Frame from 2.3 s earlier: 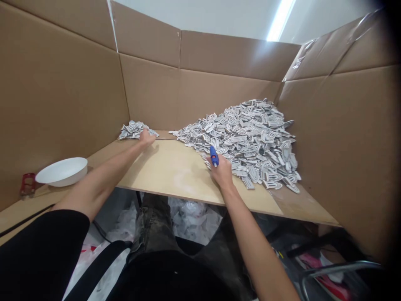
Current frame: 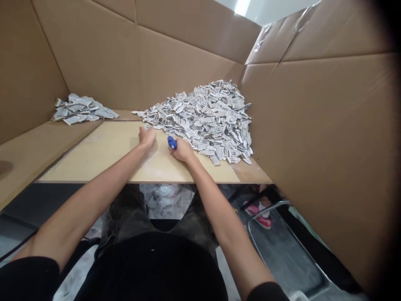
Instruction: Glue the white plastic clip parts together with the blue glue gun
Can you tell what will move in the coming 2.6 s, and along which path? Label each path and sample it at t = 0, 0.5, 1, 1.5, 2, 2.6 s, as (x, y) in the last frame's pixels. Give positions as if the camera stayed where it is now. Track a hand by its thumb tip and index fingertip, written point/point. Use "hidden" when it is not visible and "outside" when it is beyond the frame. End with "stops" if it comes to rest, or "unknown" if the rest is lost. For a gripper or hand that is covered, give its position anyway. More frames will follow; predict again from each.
blue glue gun: (172, 142) (180, 137) (187, 133) (185, 135) (190, 134) (185, 133)
white plastic clip part: (156, 136) (156, 133) (171, 137) (172, 137) (171, 136) (166, 133)
right hand: (173, 151)/(173, 148) (177, 142)/(176, 142) (181, 136)/(181, 139) (180, 138)/(181, 142) (185, 136)/(188, 139) (177, 133)/(180, 142)

